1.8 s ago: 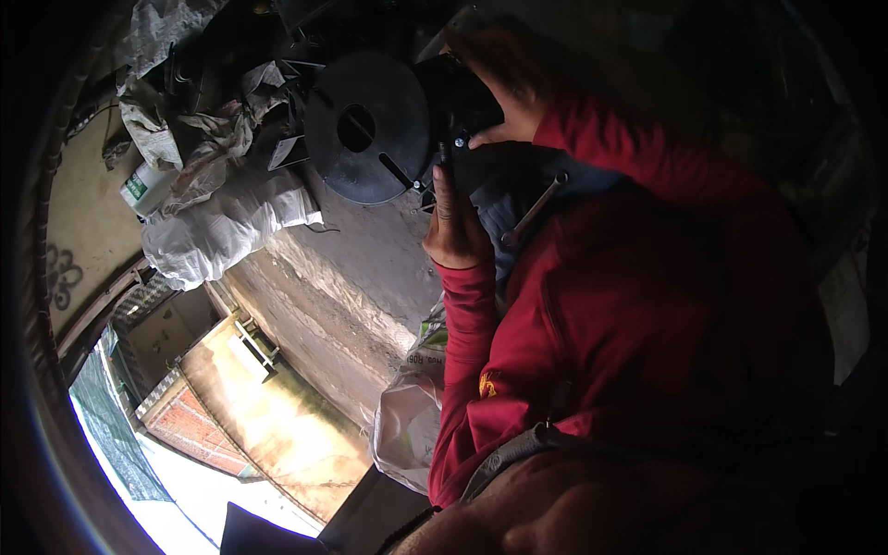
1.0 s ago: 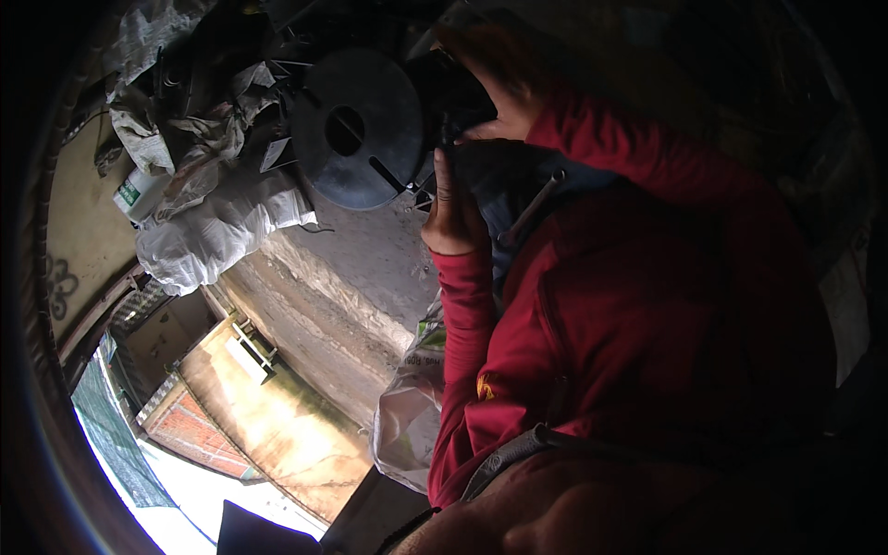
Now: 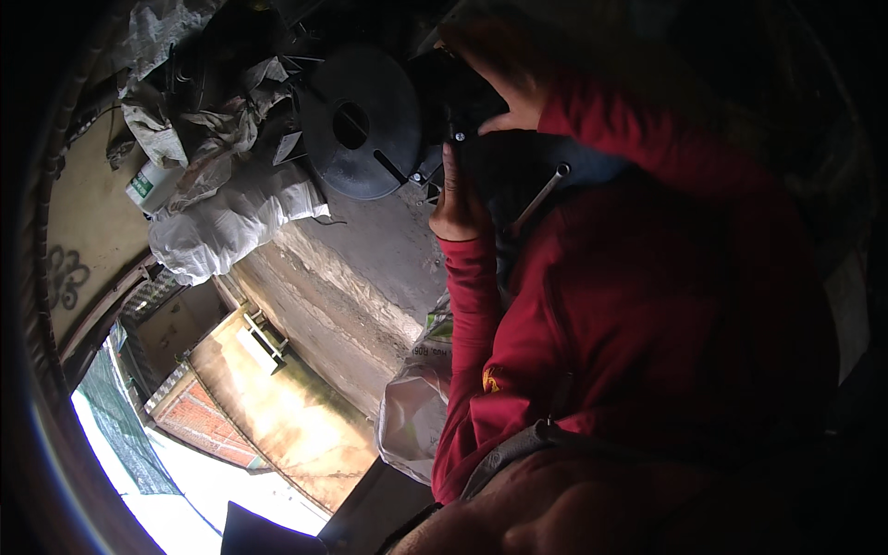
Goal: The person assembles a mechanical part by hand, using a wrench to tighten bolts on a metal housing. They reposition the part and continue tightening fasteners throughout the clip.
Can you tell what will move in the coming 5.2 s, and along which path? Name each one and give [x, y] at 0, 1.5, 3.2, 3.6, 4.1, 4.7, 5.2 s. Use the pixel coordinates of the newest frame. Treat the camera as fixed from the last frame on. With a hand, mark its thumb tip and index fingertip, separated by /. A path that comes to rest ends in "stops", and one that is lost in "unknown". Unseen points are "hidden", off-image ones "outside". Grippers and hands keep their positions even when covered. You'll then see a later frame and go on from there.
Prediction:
black metal housing with slotted round disc: [408, 118] [414, 106] [415, 103] [418, 102] [413, 101] [427, 98] [429, 94]
slim black hand tool: [450, 139] [464, 148] [466, 140] [431, 160] [435, 147] [466, 140] [453, 139]
left hand: [452, 184]/[432, 154] [443, 178]/[449, 147] [460, 185]/[438, 152] [454, 186]/[426, 154] [448, 182]/[420, 150] [475, 177]/[453, 145] [468, 181]/[444, 145]
right hand: [481, 126]/[436, 35] [485, 119]/[444, 27] [486, 116]/[445, 19] [487, 118]/[450, 22] [480, 120]/[446, 22] [488, 123]/[458, 24] [492, 120]/[469, 10]

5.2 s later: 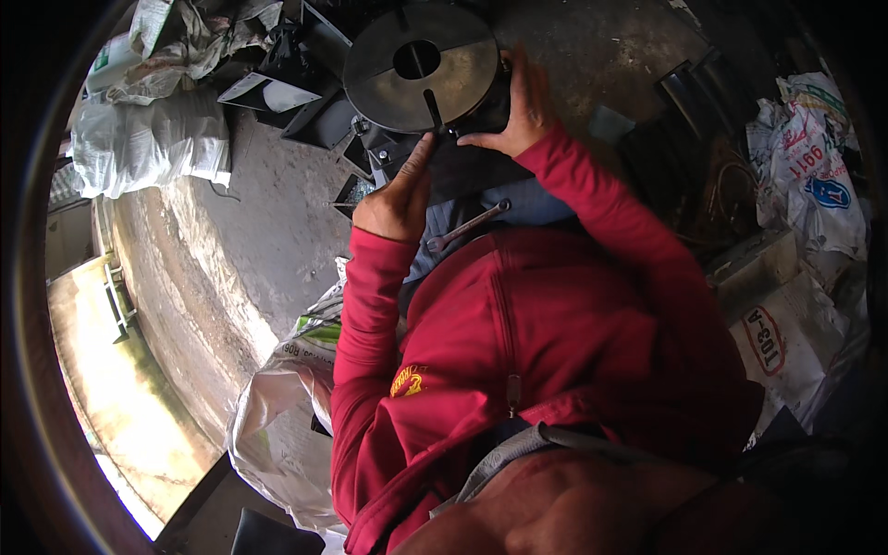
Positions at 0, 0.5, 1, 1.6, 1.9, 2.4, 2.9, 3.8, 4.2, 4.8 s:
slim black hand tool: [434, 137] [418, 139] [440, 142] [429, 146] [420, 153] [432, 149] [436, 145] [430, 142] [427, 139] [420, 139]
left hand: [426, 180]/[426, 137] [418, 168]/[412, 127] [427, 183]/[427, 143] [426, 185]/[420, 143] [419, 189]/[410, 148] [422, 189]/[417, 149] [427, 191]/[425, 147] [413, 179]/[419, 138] [412, 180]/[418, 141] [409, 180]/[408, 140]
right hand: [462, 141]/[518, 46] [462, 142]/[517, 48] [463, 140]/[506, 51] [465, 143]/[503, 56] [457, 141]/[497, 51] [452, 136]/[496, 47] [459, 140]/[497, 52] [459, 142]/[489, 55] stops

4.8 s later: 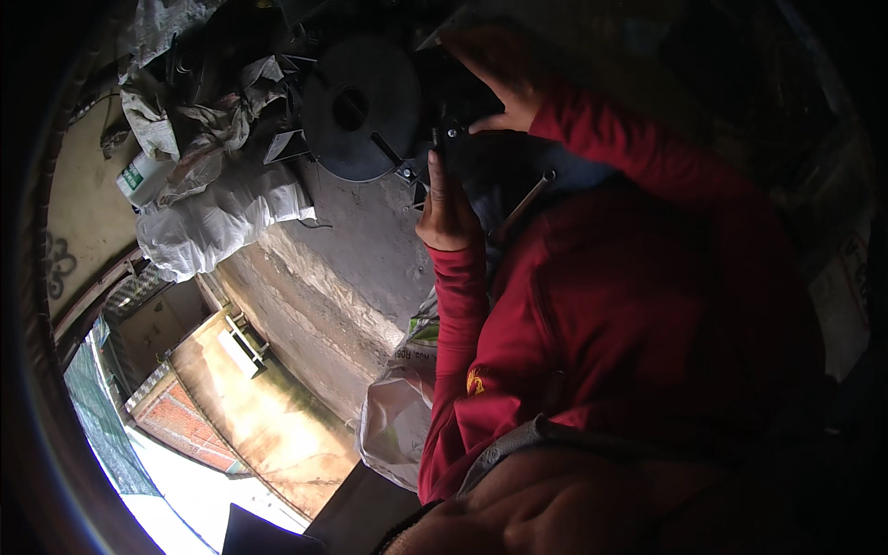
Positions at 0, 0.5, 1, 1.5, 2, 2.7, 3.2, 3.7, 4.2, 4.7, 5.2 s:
black metal housing with slotted round disc: [407, 110] [406, 111] [407, 110] [407, 114] [409, 109] [417, 98] [408, 63] [385, 71] [422, 83] [417, 92] [414, 92]
slim black hand tool: [437, 146] [452, 140] [439, 155] [444, 147] [450, 179] [399, 190] [384, 199] [371, 196] [408, 188] [421, 131] [419, 144]
left hand: [447, 185]/[424, 154] [444, 180]/[442, 143] [450, 188]/[428, 159] [445, 185]/[428, 154] [447, 189]/[433, 160] [418, 216]/[386, 197] [400, 216]/[372, 199] [377, 212]/[362, 192] [416, 214]/[387, 191] [422, 175]/[413, 143] [422, 180]/[401, 151]
right hand: [474, 125]/[435, 44] [472, 123]/[437, 44] [473, 121]/[435, 44] [473, 126]/[434, 48] [475, 124]/[440, 43] [501, 104]/[431, 7] [488, 65]/[442, 7] [450, 59]/[435, 21] [501, 77]/[436, 26] stops

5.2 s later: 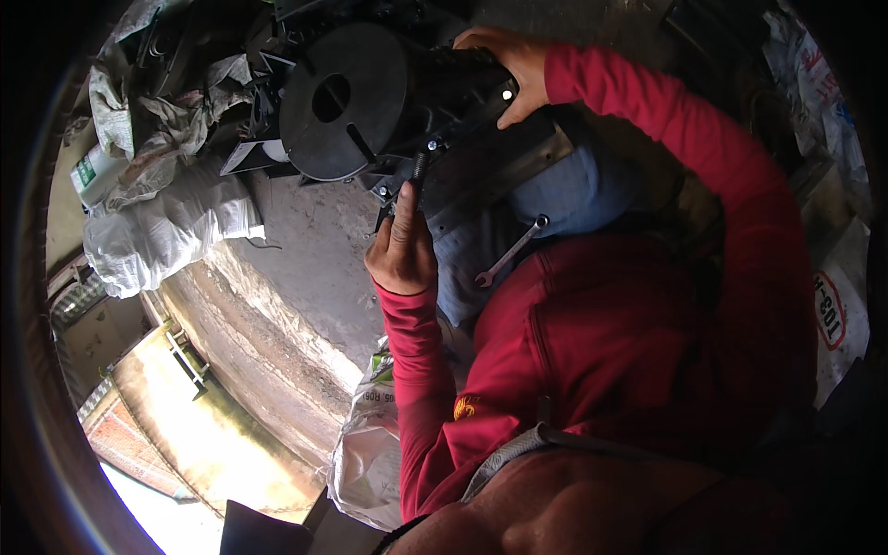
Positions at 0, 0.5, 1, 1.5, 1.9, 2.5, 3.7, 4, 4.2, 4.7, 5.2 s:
slim black hand tool: [418, 175] [437, 156] [436, 153] [419, 162] [409, 160] [404, 166] [434, 162] [424, 159] [430, 156] [395, 186] [430, 170]
left hand: [413, 215]/[402, 182] [436, 202]/[426, 163] [432, 201]/[427, 159] [417, 210]/[393, 168] [422, 202]/[400, 164] [411, 207]/[390, 168] [430, 210]/[417, 170] [429, 203]/[411, 163] [425, 205]/[408, 162] [412, 214]/[391, 176] [422, 209]/[423, 170]

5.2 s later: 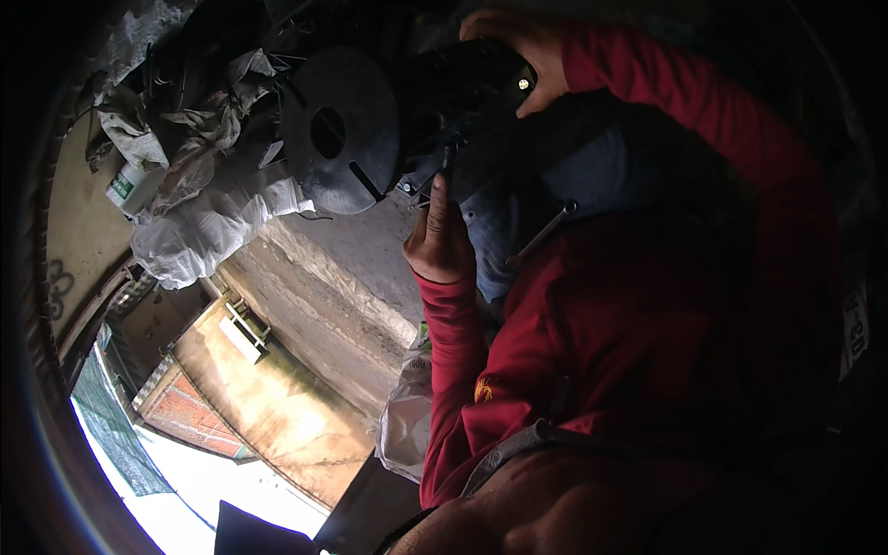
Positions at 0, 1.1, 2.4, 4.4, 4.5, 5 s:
slim black hand tool: [447, 169] [446, 178] [414, 172] [410, 213] [443, 152] [427, 204]
left hand: [445, 204]/[437, 174] [440, 211]/[426, 183] [430, 209]/[402, 171] [442, 205]/[411, 180] [448, 207]/[421, 178] [447, 199]/[423, 161]

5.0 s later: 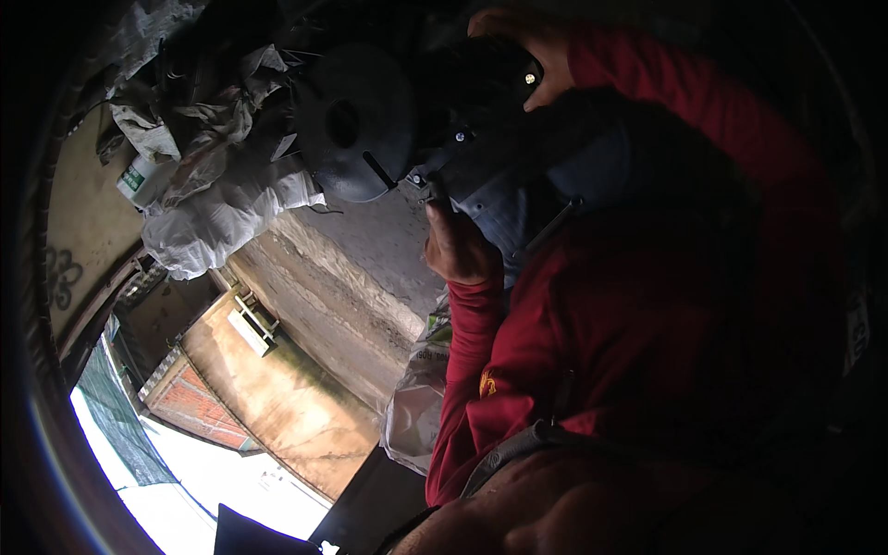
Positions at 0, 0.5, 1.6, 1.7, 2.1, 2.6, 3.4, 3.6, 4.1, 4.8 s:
black metal housing with slotted round disc: [429, 114] [431, 113] [436, 112] [439, 108] [444, 101] [439, 125] [439, 125] [435, 119] [374, 55] [425, 154]
slim black hand tool: [438, 196] [437, 161] [467, 144] [459, 146] [465, 138] [452, 203] [437, 198] stops
left hand: [458, 191]/[435, 154] [457, 194]/[431, 162] [464, 190]/[447, 153] [460, 192]/[439, 156] [469, 188]/[453, 154] [458, 210]/[457, 210] [481, 168]/[476, 170] [478, 168]/[473, 171] [376, 239]/[371, 226] [428, 227]/[414, 228]
right hand: [528, 99]/[479, 42] [530, 101]/[480, 42] [530, 99]/[479, 39] [531, 100]/[479, 40] [538, 87]/[482, 27] [513, 265]/[464, 249] [524, 104]/[427, 10] [488, 102]/[441, 44] outside [481, 54]/[461, 14]

